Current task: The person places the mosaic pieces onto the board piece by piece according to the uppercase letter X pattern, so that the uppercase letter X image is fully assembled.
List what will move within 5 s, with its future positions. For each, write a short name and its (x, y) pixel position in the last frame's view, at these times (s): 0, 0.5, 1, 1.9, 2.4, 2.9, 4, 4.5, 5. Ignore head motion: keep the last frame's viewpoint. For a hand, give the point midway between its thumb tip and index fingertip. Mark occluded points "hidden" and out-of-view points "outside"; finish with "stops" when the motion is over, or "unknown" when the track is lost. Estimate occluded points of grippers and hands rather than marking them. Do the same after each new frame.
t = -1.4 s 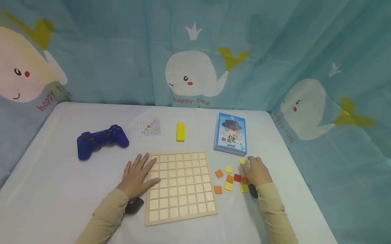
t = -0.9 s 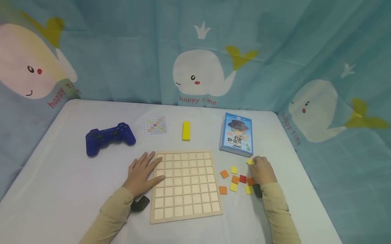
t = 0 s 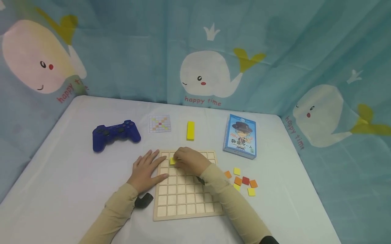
yellow square mosaic tile: (251, 192) (251, 192) (251, 192) (251, 192) (251, 192) (247, 187) (204, 162) stops
right hand: (170, 164) (169, 164) (176, 163) (250, 193) (250, 195) (245, 191) (202, 165) (201, 164) (230, 167)

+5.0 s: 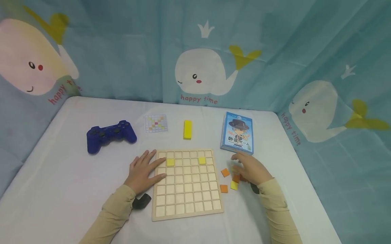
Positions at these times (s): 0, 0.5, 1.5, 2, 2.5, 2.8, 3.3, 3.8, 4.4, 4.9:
orange square mosaic tile: hidden hidden (234, 162) (184, 169) (178, 170) stops
orange square mosaic tile: (225, 172) (225, 172) (225, 172) (225, 172) (225, 172) (225, 172) (225, 172) (225, 172) (225, 172) (216, 165)
right hand: (228, 165) (243, 178) (231, 165) (180, 172) (174, 173) (174, 173) (211, 167) (234, 173) (220, 175) (212, 166)

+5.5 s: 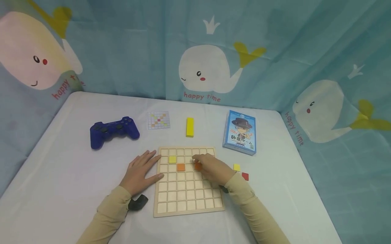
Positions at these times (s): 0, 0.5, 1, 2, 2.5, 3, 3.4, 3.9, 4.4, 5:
red square mosaic tile: (245, 176) (245, 176) hidden hidden (245, 177) (226, 167) (194, 173) (189, 175) stops
right hand: (191, 165) (192, 165) (200, 162) (235, 169) (244, 176) (220, 170) (187, 176) (182, 176) (198, 172) (234, 179)

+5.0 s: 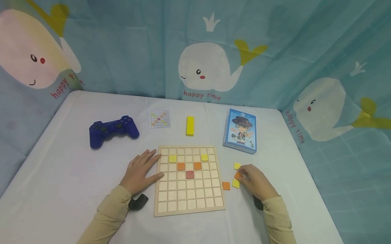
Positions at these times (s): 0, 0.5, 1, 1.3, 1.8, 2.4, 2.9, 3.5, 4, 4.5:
orange square mosaic tile: (238, 176) (239, 174) (208, 174) (190, 180) (182, 184) stops
orange square mosaic tile: (226, 186) (226, 186) (226, 186) (226, 186) (226, 186) (226, 186) (226, 186) (227, 181) (207, 182) (201, 183)
right hand: (235, 178) (236, 176) (204, 177) (188, 183) (177, 188) (187, 184) (226, 187) (225, 185) (206, 184) (199, 185)

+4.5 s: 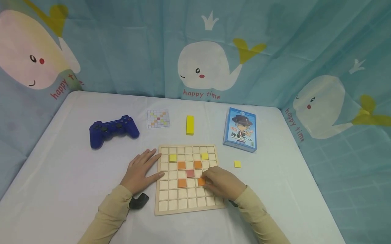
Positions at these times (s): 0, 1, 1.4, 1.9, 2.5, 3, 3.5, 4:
yellow square mosaic tile: (236, 182) (236, 182) (236, 182) (236, 182) (216, 179) (182, 191) (173, 195) (172, 195)
right hand: (199, 184) (210, 181) (233, 184) (233, 185) (213, 184) (180, 195) (170, 197) (167, 198)

